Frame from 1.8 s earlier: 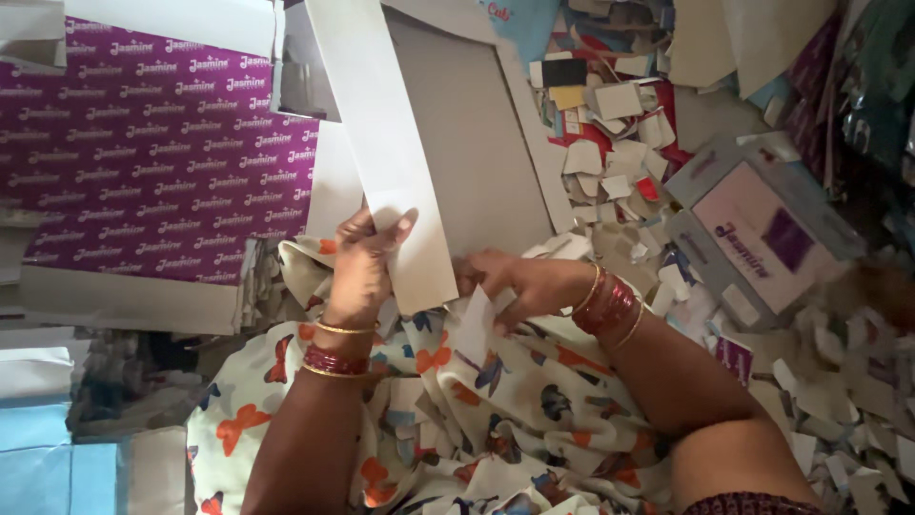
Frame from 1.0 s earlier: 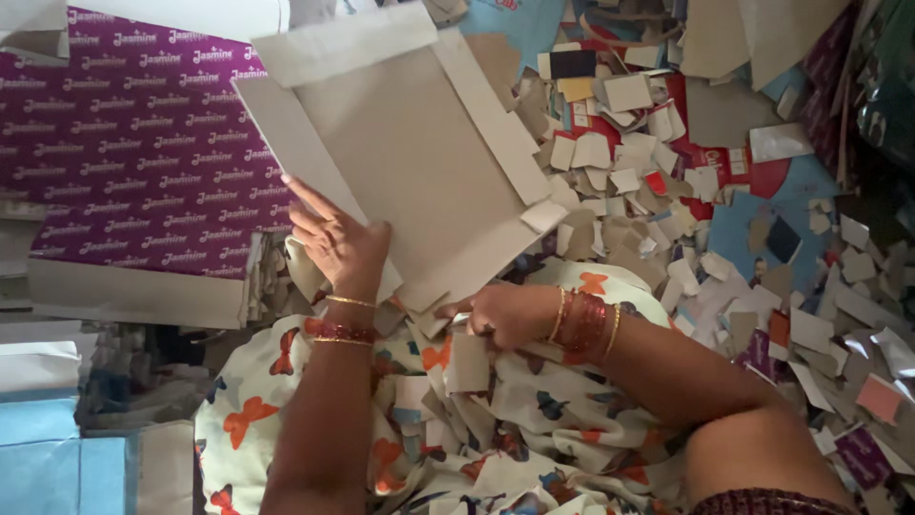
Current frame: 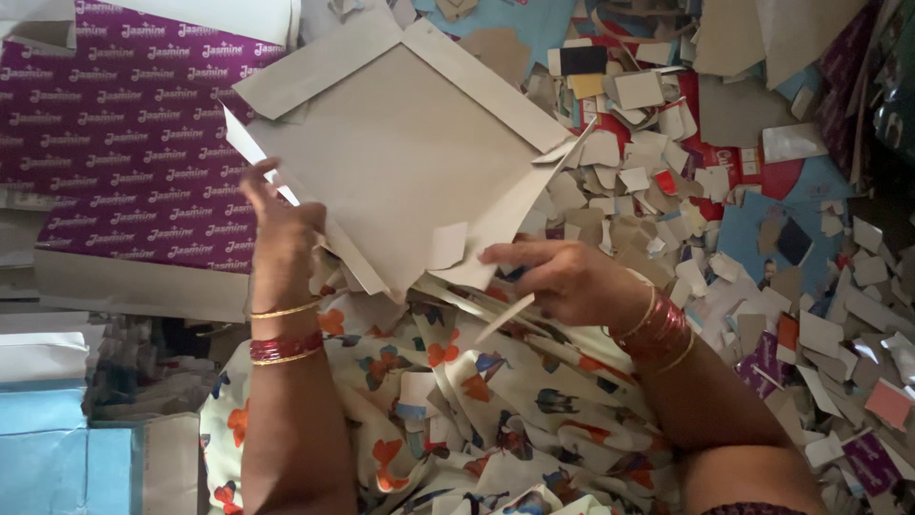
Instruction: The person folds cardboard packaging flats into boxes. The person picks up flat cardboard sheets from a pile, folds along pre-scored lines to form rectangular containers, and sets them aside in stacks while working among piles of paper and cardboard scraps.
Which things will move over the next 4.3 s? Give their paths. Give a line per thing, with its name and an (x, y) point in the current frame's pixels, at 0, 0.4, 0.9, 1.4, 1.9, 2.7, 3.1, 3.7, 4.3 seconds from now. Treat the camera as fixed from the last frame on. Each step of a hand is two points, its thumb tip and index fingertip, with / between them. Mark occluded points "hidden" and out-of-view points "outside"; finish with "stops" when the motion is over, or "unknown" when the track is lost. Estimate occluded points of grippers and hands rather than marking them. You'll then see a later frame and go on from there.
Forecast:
white cardboard box flat: (405, 164) (411, 149) (357, 126) (326, 100) (345, 114) (487, 164) (461, 220) (490, 224) (470, 244)
left hand: (312, 214)/(268, 175) (306, 202)/(291, 163) (295, 189)/(245, 110) (365, 228)/(300, 139) (382, 300)/(366, 257) (329, 168)/(355, 149) (272, 152)/(313, 122) (300, 216)/(304, 191) (303, 222)/(316, 201)
right hand: (521, 295)/(512, 299) (521, 290)/(502, 293) (555, 268)/(519, 243) (555, 209)/(553, 204) (527, 225)/(518, 215) (678, 225)/(663, 216) (650, 295)/(614, 289) (661, 321)/(630, 297) (648, 315)/(604, 297)

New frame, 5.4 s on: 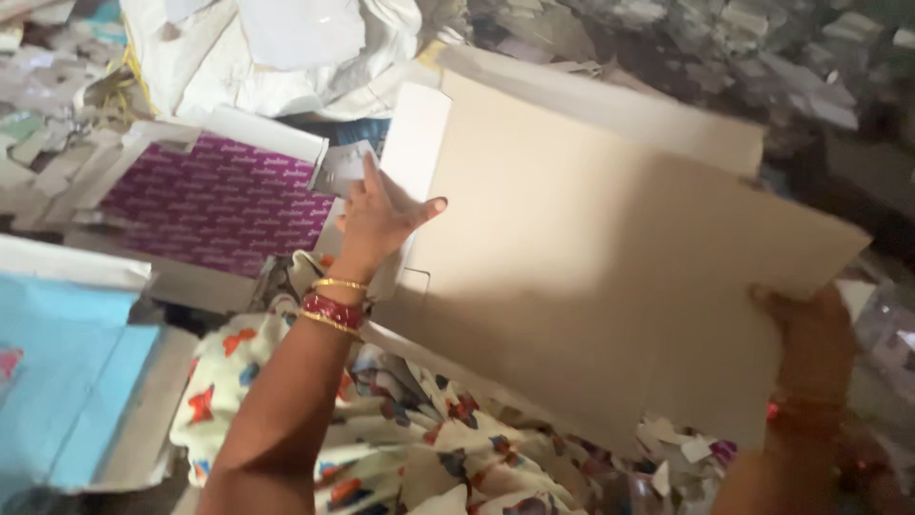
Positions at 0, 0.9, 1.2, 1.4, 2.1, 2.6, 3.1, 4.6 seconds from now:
white cardboard box flat: (600, 250) (507, 306) (501, 307) (496, 306) (521, 294) (561, 313) (505, 304) (660, 251)
small beige cardboard tab: hidden hidden (417, 219) (419, 221) (458, 216) (498, 245) (562, 277) hidden
left hand: (439, 214)/(360, 161) (375, 288)/(378, 287) (350, 293)/(353, 288) (357, 306)/(369, 289) (369, 328)/(374, 326) (397, 350)/(404, 348) (377, 328)/(379, 336) (346, 241)/(377, 230)
right hand: (755, 289)/(772, 268) (499, 448)/(491, 354) (472, 423)/(456, 370) (480, 403)/(468, 367) (551, 361)/(552, 345) (513, 259)/(514, 261) (580, 301)/(577, 299) (795, 356)/(808, 343)

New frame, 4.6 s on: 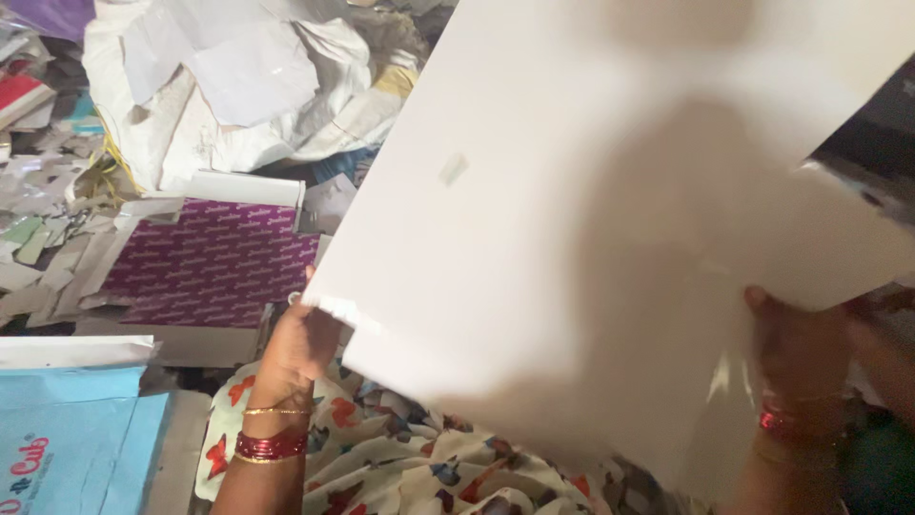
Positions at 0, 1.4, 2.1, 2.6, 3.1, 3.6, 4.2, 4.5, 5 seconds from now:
white cardboard box flat: (600, 215) (558, 268) (548, 229) (491, 289) (457, 254) (498, 227) (466, 226) (451, 220) (417, 206)
left hand: (315, 276)/(345, 260) (419, 341)/(391, 348) (404, 322)/(381, 300) (420, 346)/(395, 318) (422, 338)/(408, 321) (433, 320)/(423, 307) (432, 318)/(430, 326) (425, 324)/(415, 336) (411, 310)/(401, 319)
right hand: (756, 282)/(769, 267) (730, 298)/(765, 282) (730, 278)/(728, 268) (605, 303)/(592, 303) (587, 327)/(580, 295) (586, 326)/(578, 320) (559, 295)/(561, 294) (550, 326)/(548, 298) (563, 340)/(557, 313)

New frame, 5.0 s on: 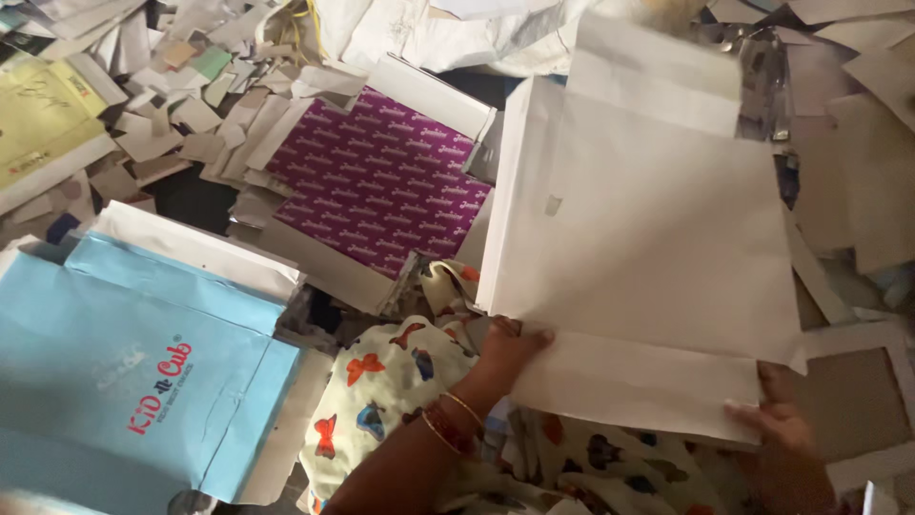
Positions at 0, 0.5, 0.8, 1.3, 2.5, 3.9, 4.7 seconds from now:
white cardboard box flat: (643, 243) (740, 230) (756, 263) (777, 160) (685, 185) stops
blue and red cardboard box: (839, 267) (839, 267) (839, 267) (839, 267) (839, 267) (803, 476) outside
left hand: (549, 332)/(529, 329) (525, 310)/(525, 297) (499, 281)/(494, 264) (497, 305)/(493, 287) (505, 306)/(508, 284) outside outside
right hand: (718, 438)/(728, 405) (768, 425)/(760, 394) (753, 410)/(747, 385) (737, 302)/(747, 283) (749, 309)/(762, 290) outside outside

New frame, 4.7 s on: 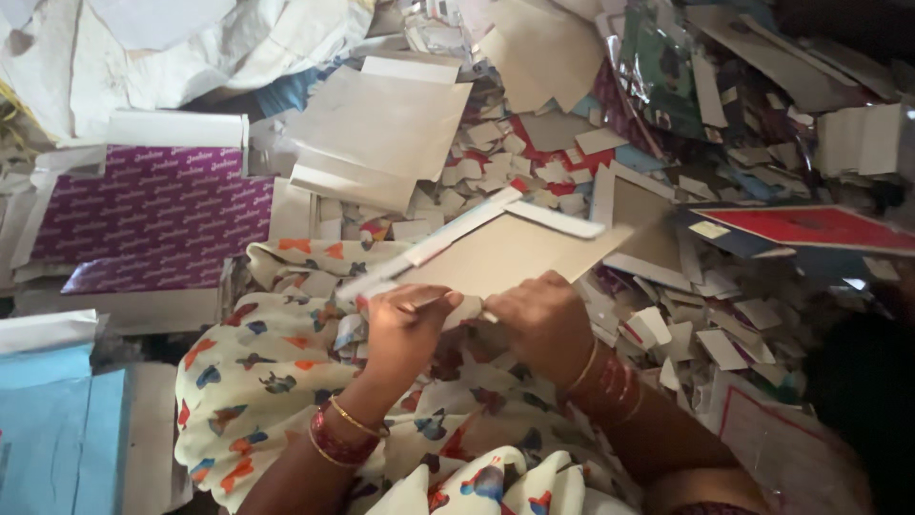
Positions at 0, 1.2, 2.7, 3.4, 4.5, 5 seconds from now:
blue and red cardboard box: (500, 257) (521, 267) (493, 260) (486, 272) (463, 265) (442, 260)
white and red cardboard scrap: (455, 308) (292, 263) hidden hidden hidden hidden
left hand: (455, 298)/(452, 297) (261, 261)/(274, 266) (475, 332)/(483, 321) (450, 373)/(472, 327) (459, 327)/(458, 314) (461, 307)/(467, 290)
right hand: (494, 319)/(489, 303) (527, 319)/(515, 306) (599, 372)/(603, 274) (546, 307)/(535, 290) (531, 321)/(521, 309) (517, 322)/(508, 273)

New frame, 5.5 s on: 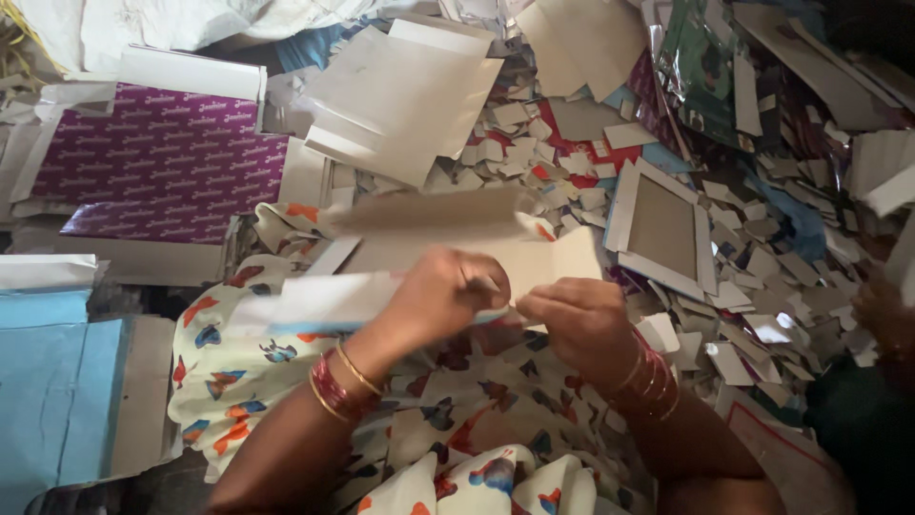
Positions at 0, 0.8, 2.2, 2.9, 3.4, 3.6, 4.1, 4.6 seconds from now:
blue and red cardboard box: (429, 265) (395, 293) (405, 275) (431, 264) (555, 250) (605, 247) (646, 245) (629, 252)
left hand: (495, 298)/(498, 295) (515, 327)/(501, 288) (495, 330)/(510, 293) (451, 315)/(433, 274) (417, 281)/(418, 258) (378, 258)/(395, 250) (465, 244)/(421, 139) (454, 265)/(458, 258)
right hand: (544, 305)/(524, 305) (540, 304)/(542, 293) (542, 319)/(545, 277) (576, 269)/(579, 268) (721, 238)/(738, 247) (818, 262)/(804, 267) (833, 291)/(845, 290) (774, 254)/(781, 231)

